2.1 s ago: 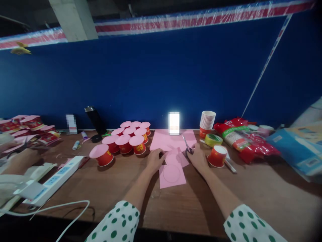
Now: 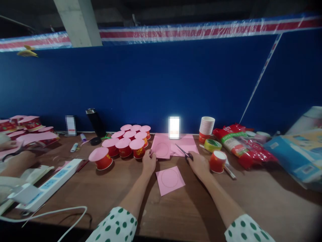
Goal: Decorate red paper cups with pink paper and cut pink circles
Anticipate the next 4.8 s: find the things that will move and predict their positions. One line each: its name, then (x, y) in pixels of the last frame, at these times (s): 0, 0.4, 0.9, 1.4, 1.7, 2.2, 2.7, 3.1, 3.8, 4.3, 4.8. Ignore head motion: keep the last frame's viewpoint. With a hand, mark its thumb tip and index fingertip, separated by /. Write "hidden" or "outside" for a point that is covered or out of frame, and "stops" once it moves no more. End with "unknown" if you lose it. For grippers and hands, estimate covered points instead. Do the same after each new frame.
pink paper square with a drawn circle: (162, 149) (162, 150) (163, 149) (163, 150) (163, 150) (165, 150) (175, 155) (174, 155) (168, 152) (167, 152) (164, 149)
dark-handled scissors: (186, 154) (186, 154) (187, 153) (186, 152) (186, 151) (184, 151) (190, 149) (189, 150) (183, 148) stops
left hand: (155, 153)/(154, 151) (155, 153)/(154, 150) (155, 153)/(154, 151) (156, 153)/(154, 150) (156, 154)/(154, 150) (160, 152)/(157, 150) (169, 155)/(167, 152) (168, 153)/(165, 150) (169, 154)/(165, 158) (168, 153)/(166, 156) (166, 151)/(164, 151)
right hand: (190, 158)/(189, 153) (189, 158)/(188, 154) (189, 156)/(187, 151) (189, 156)/(188, 152) (186, 154)/(185, 150) (182, 152)/(183, 149) (184, 150)/(187, 148) (183, 153)/(186, 149) (176, 151)/(181, 147) (177, 151)/(180, 148) (176, 152)/(178, 149)

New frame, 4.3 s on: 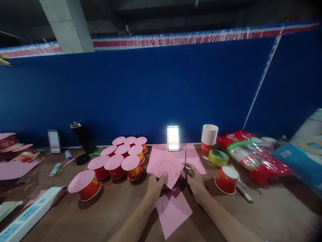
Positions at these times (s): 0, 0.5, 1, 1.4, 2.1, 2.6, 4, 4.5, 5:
pink paper square with a drawn circle: (168, 171) (165, 168) (160, 166) stops
dark-handled scissors: (186, 165) (183, 166) (179, 171) (177, 172) (177, 174) (177, 175) (175, 175) stops
left hand: (169, 172)/(166, 175) (167, 171)/(164, 169) (163, 170)/(158, 169) (163, 171)/(160, 169) (163, 169)/(159, 167) (162, 169)/(159, 167) stops
right hand: (180, 170)/(183, 164) (179, 171)/(181, 166) (175, 178)/(176, 171) (174, 180)/(176, 173) (173, 181)/(174, 175) (173, 181)/(174, 175) (173, 183)/(173, 176) stops

